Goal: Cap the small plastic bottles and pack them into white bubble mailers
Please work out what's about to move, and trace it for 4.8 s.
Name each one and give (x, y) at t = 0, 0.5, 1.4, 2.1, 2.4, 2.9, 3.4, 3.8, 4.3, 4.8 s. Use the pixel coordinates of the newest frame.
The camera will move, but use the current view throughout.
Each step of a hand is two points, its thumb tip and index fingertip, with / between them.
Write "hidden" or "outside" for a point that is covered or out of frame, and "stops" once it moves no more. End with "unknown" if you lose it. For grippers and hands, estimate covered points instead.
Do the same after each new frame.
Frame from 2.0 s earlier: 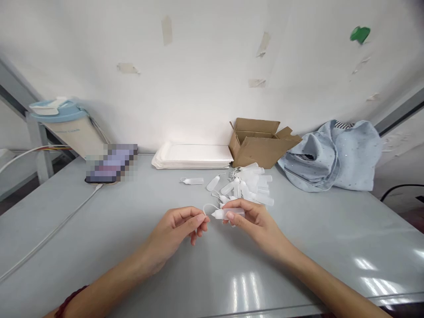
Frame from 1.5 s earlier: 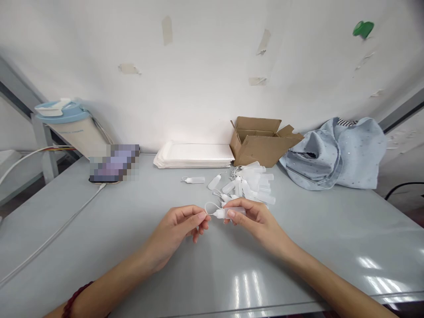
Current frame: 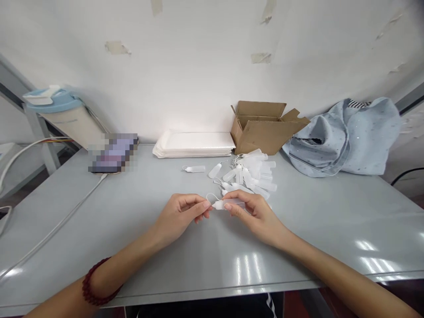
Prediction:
small translucent plastic bottle: (228, 204) (227, 206) (195, 173) stops
small translucent plastic bottle: (215, 170) (215, 170) (212, 172) (226, 175) (227, 187) (226, 200) (224, 207) (224, 208) (223, 214) (218, 215)
left hand: (210, 203)/(209, 218) (212, 205)/(210, 222) (183, 177)/(182, 185) (183, 177)/(178, 168) (199, 194)/(201, 180) (205, 201)/(207, 209) (210, 200)/(207, 214) (210, 201)/(205, 216) (212, 209)/(207, 224) (213, 212)/(206, 226)
right hand: (225, 203)/(220, 205) (223, 204)/(217, 207) (212, 164)/(217, 173) (224, 175)/(217, 171) (228, 192)/(224, 189) (227, 200)/(223, 198) (224, 206)/(221, 202) (223, 209)/(221, 203) (223, 215)/(218, 206) (219, 215)/(217, 210)

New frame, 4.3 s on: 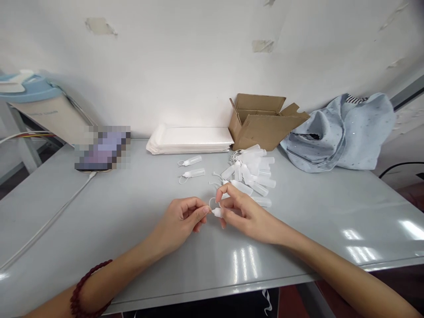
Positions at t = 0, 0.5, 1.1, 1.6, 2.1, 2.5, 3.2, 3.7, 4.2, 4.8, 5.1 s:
small translucent plastic bottle: (192, 161) (192, 161) (192, 161) (192, 161) (192, 161) (198, 161) (185, 166) (173, 164) stops
small translucent plastic bottle: (194, 173) (194, 173) (194, 173) (194, 173) (194, 173) (197, 167) (186, 171) (172, 169) stops
small translucent plastic bottle: (223, 213) (218, 214) (219, 211) (198, 180) (195, 180) (198, 173) (185, 175) (172, 173) stops
left hand: (211, 207)/(207, 223) (212, 210)/(206, 225) (213, 206)/(207, 220) (186, 181)/(181, 193) (196, 188)/(192, 172) (203, 180)/(206, 159) (194, 179)/(198, 164) (183, 180)/(185, 161) (199, 198)/(207, 194) (197, 198)/(203, 185) (199, 198)/(204, 206)
right hand: (223, 214)/(218, 205) (219, 213)/(216, 208) (219, 210)/(217, 204) (229, 187)/(230, 181) (231, 195)/(229, 189) (229, 202)/(226, 196) (233, 191)/(230, 186) (233, 185)/(230, 184) (231, 186)/(231, 193) (222, 199)/(227, 198) (224, 198)/(224, 194)

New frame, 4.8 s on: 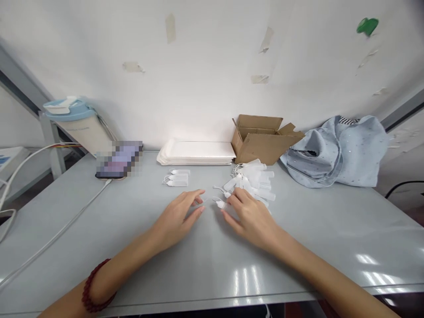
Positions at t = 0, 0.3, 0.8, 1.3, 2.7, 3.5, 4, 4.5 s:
small translucent plastic bottle: (227, 208) (227, 205) (226, 205) (228, 207) (225, 215) (224, 210) (221, 213) (176, 189)
left hand: (201, 207)/(207, 195) (204, 207)/(207, 215) (207, 213)/(209, 223) (210, 212)/(214, 221) (209, 217)/(212, 229) (208, 214)/(209, 213) (206, 212)/(207, 221) (163, 187)/(159, 192)
right hand: (224, 210)/(229, 208) (226, 207)/(226, 204) (228, 209)/(221, 203) (228, 210)/(223, 204) (228, 214)/(220, 216) (225, 213)/(219, 210) (221, 217)/(214, 213) (229, 204)/(225, 190)

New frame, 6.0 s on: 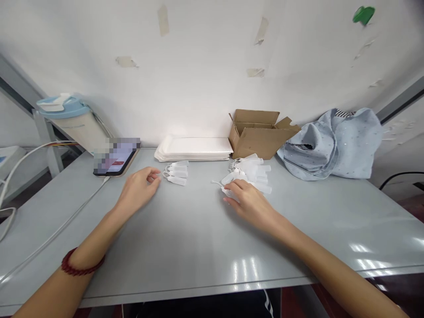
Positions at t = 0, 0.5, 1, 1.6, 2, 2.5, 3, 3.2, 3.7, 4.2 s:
small translucent plastic bottle: (231, 193) (224, 196) (221, 198) (218, 201) (218, 202) (218, 202) (216, 208) (216, 211) (215, 213) (217, 206)
left hand: (160, 178)/(161, 174) (194, 197)/(198, 187) (195, 196)/(200, 199) (200, 202)/(204, 202) (201, 202)/(203, 203) (200, 202)/(201, 204) (202, 207)/(202, 210) (202, 209)/(203, 214) (201, 211)/(203, 217) (202, 203)/(202, 212)
right hand: (228, 198)/(224, 192) (224, 201)/(218, 193) (223, 200)/(214, 195) (222, 203)/(211, 199) (221, 204)/(211, 201) (220, 204)/(211, 200) (219, 211)/(209, 208) (219, 213)/(210, 210) (216, 214)/(209, 212) (219, 206)/(213, 207)

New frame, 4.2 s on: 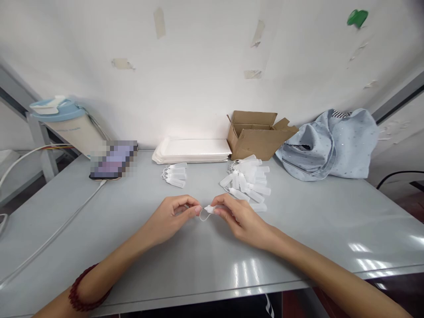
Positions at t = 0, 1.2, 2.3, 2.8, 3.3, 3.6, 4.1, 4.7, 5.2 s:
small translucent plastic bottle: (216, 209) (210, 211) (175, 188) (172, 193) stops
small translucent plastic bottle: (239, 194) (239, 194) (235, 193) (235, 193) (222, 204) (222, 205) (219, 210) (218, 211) (216, 215)
left hand: (201, 206)/(201, 215) (198, 204)/(196, 219) (163, 187)/(154, 195) (169, 181)/(165, 191) (197, 206)/(199, 195) (198, 208)/(201, 210) (201, 205)/(200, 218) (203, 207)/(202, 217) (204, 210)/(203, 221)
right hand: (217, 209)/(212, 210) (213, 217)/(204, 211) (230, 196)/(226, 192) (236, 195)/(235, 196) (220, 204)/(212, 203) (221, 202)/(213, 200) (220, 205)/(211, 203) (218, 206)/(211, 204) (215, 208)/(212, 208)

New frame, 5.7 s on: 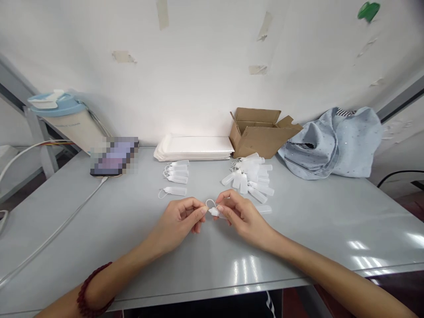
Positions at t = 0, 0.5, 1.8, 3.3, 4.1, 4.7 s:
small translucent plastic bottle: (220, 213) (221, 214) (178, 192) stops
small translucent plastic bottle: (262, 208) (262, 208) (258, 212) (227, 209) (223, 216) (219, 217)
left hand: (208, 206)/(207, 220) (208, 208)/(206, 219) (175, 181)/(174, 181) (208, 212)/(211, 219) (208, 216)/(210, 226) (209, 217)/(211, 226)
right hand: (219, 206)/(217, 207) (219, 206)/(220, 206) (255, 215)/(255, 215) (220, 215)/(217, 211) (218, 220)/(212, 219) (216, 221)/(217, 219)

